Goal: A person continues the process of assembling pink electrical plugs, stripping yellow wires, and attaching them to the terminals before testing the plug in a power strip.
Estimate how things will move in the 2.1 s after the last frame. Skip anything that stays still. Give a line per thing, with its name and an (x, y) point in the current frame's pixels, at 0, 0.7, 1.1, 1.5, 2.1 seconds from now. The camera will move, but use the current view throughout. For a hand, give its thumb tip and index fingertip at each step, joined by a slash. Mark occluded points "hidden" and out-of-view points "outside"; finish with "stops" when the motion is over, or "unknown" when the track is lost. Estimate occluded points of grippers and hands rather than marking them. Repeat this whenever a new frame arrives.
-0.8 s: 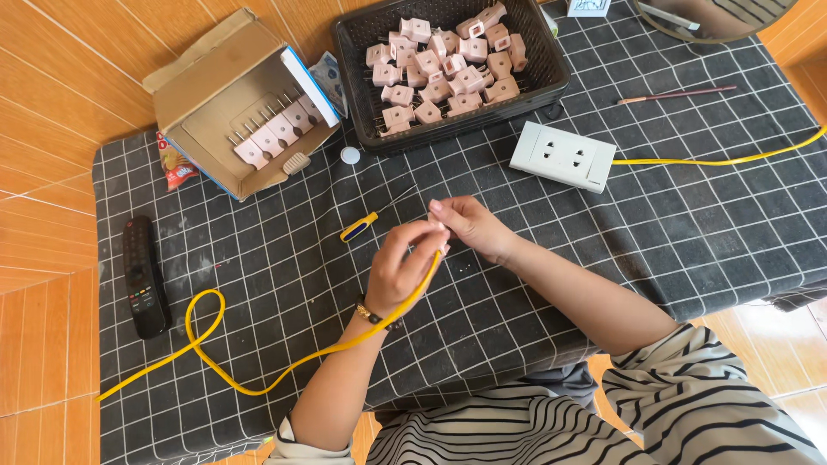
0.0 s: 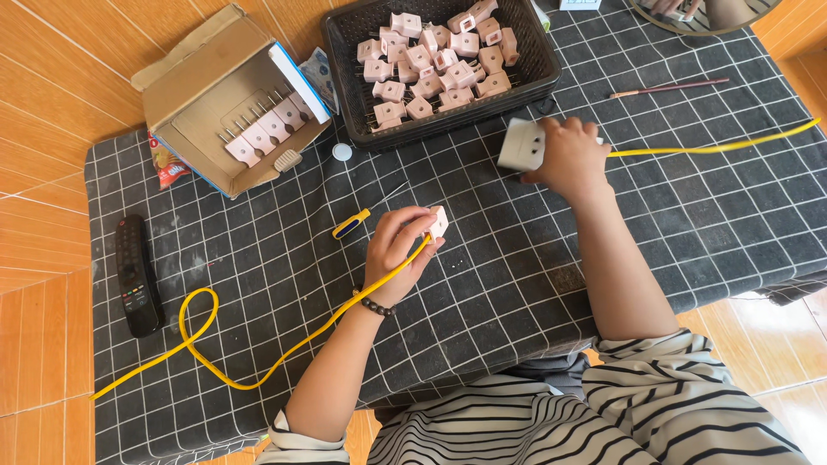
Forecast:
pink plug with yellow cord: (437, 222) (403, 220) (411, 215) stops
white power strip: (548, 149) (424, 221) (426, 220) (431, 215) (431, 210)
left hand: (442, 239)/(437, 218) (405, 230)/(401, 199) (422, 219)/(417, 191) (421, 231)/(413, 190) (427, 245)/(401, 190)
right hand: (522, 182)/(544, 125) (424, 260)/(419, 196) (421, 261)/(419, 198) (436, 240)/(432, 184) (442, 241)/(435, 177)

